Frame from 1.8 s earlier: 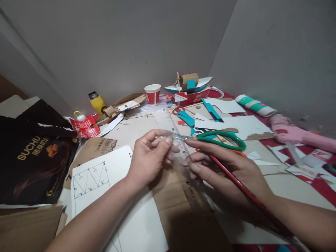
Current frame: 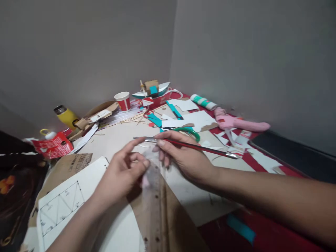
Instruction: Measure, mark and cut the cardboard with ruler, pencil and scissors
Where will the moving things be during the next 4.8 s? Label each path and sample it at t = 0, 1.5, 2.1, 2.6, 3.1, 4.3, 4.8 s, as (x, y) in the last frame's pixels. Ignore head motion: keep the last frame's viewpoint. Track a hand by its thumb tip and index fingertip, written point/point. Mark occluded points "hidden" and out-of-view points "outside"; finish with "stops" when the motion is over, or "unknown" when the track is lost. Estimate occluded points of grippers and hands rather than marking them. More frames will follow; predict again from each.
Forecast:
clear plastic ruler: (152, 200) (141, 207) (140, 210) (149, 210) (134, 206) (138, 213) (146, 208)
red pencil: (195, 147) (188, 136) (184, 137) (185, 137) (187, 139) (192, 150) (188, 161)
left hand: (155, 159)/(146, 139) (142, 170)/(139, 159) (138, 166)/(135, 162) (141, 166)/(137, 162) (140, 163)/(137, 159) (130, 160)/(130, 155) (138, 166)/(137, 158)
right hand: (157, 140)/(155, 140) (155, 141)/(155, 148) (155, 143)/(154, 150) (155, 143)/(153, 150) (156, 141)/(153, 147) (152, 145)/(148, 154) (147, 153)/(148, 154)

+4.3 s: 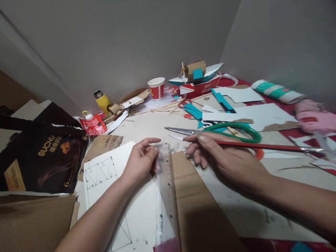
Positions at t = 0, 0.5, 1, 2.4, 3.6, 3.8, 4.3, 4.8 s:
clear plastic ruler: (166, 196) (179, 194) (184, 195) (162, 186) (170, 187) (172, 186) (172, 185) (180, 180)
red pencil: (257, 146) (247, 158) (236, 155) (250, 142) (246, 143) (246, 143) (245, 144) (243, 150)
left hand: (163, 146)/(162, 141) (174, 153)/(171, 145) (185, 164)/(178, 147) (175, 168)/(166, 145) (185, 174)/(169, 146) (189, 172)/(169, 144) (182, 162)/(167, 145) (182, 159)/(176, 158)
right hand: (196, 133)/(184, 143) (188, 140)/(184, 143) (183, 153)/(185, 150) (203, 126)/(198, 131) (201, 127)/(197, 134) (201, 128)/(199, 135) (201, 128)/(200, 136) (193, 138)/(189, 141)

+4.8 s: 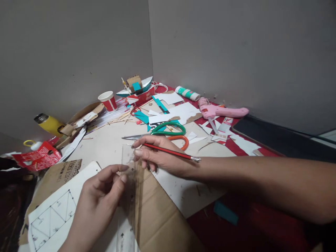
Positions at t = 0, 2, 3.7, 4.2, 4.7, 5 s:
clear plastic ruler: (129, 196) (152, 190) (146, 170) (146, 175) (151, 172) (149, 178)
red pencil: (167, 150) (180, 170) (166, 135) (137, 152) (146, 138) (149, 153)
green-handled scissors: (159, 131) (159, 131) (151, 126) (158, 123) stops
left hand: (128, 174)/(129, 171) (163, 230)/(175, 220) (170, 207)/(168, 205) unknown
right hand: (132, 152)/(134, 153) (151, 159)/(149, 164) (156, 132)/(148, 125) (131, 152)/(127, 152) (126, 131)/(128, 132) (133, 156)/(137, 154)

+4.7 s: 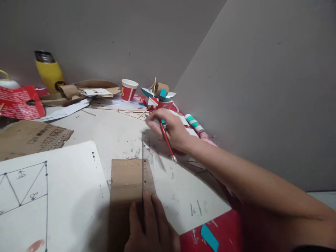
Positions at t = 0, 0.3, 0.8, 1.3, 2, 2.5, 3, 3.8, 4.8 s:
clear plastic ruler: (148, 175) (149, 180) (151, 177) (150, 177) (150, 178) (150, 177) (150, 176) (150, 176) (152, 184)
red pencil: (166, 139) (158, 155) (158, 153) (158, 150) (159, 153) (157, 154) (157, 152) (160, 149) (164, 158)
left hand: (165, 220)/(160, 222) (167, 221)/(161, 223) (166, 220)/(161, 217) (165, 222)/(161, 210) (178, 232)/(164, 207) (181, 239)/(164, 207) (167, 219)/(163, 207) (169, 226)/(163, 206) (184, 241)/(163, 203)
right hand: (148, 122)/(147, 125) (141, 151)/(143, 151) (142, 145)/(145, 147) (142, 140)/(144, 143) (143, 145)/(144, 147) (141, 146)/(143, 148) (141, 145)/(143, 147) (145, 140)/(140, 138) (139, 178)/(150, 183)

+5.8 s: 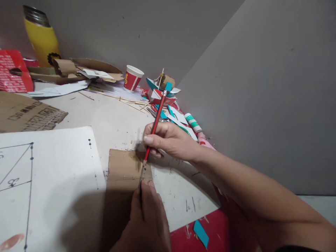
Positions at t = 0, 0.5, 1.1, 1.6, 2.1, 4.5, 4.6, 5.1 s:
red pencil: (155, 125) (155, 137) (169, 122) (169, 124) (162, 142) (172, 133) (170, 135) (165, 148)
left hand: (176, 230)/(159, 196) (175, 229)/(159, 196) (173, 225)/(159, 196) (161, 211)/(159, 195) (160, 211)/(158, 197) (156, 207)/(157, 196) (156, 207)/(157, 196) unknown
right hand: (141, 138)/(150, 147) (138, 153)/(149, 163) (156, 125)/(158, 139) (156, 125)/(159, 138) (147, 153)/(151, 162) (151, 144)/(155, 153) (149, 148)/(154, 155) (143, 167)/(147, 173)

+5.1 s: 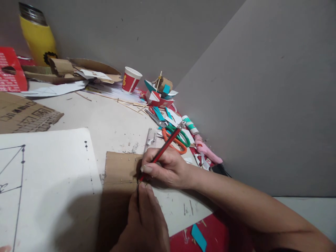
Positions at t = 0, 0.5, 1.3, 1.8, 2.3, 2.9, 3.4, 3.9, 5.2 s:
clear plastic ruler: (145, 176) (145, 179) hidden hidden (165, 176) (171, 183) (208, 184) (214, 154) (159, 117)
red pencil: (163, 150) (162, 147) (163, 128) (194, 140) (181, 139) (158, 158) (207, 149) (250, 156) (187, 150)
right hand: (141, 170)/(144, 176) (141, 165)/(145, 171) (145, 141)/(151, 149) (165, 136)/(157, 139) (162, 135)/(155, 134) (152, 145)/(148, 147) (183, 130)/(174, 132) (228, 126)/(218, 122) (159, 143)/(157, 152)

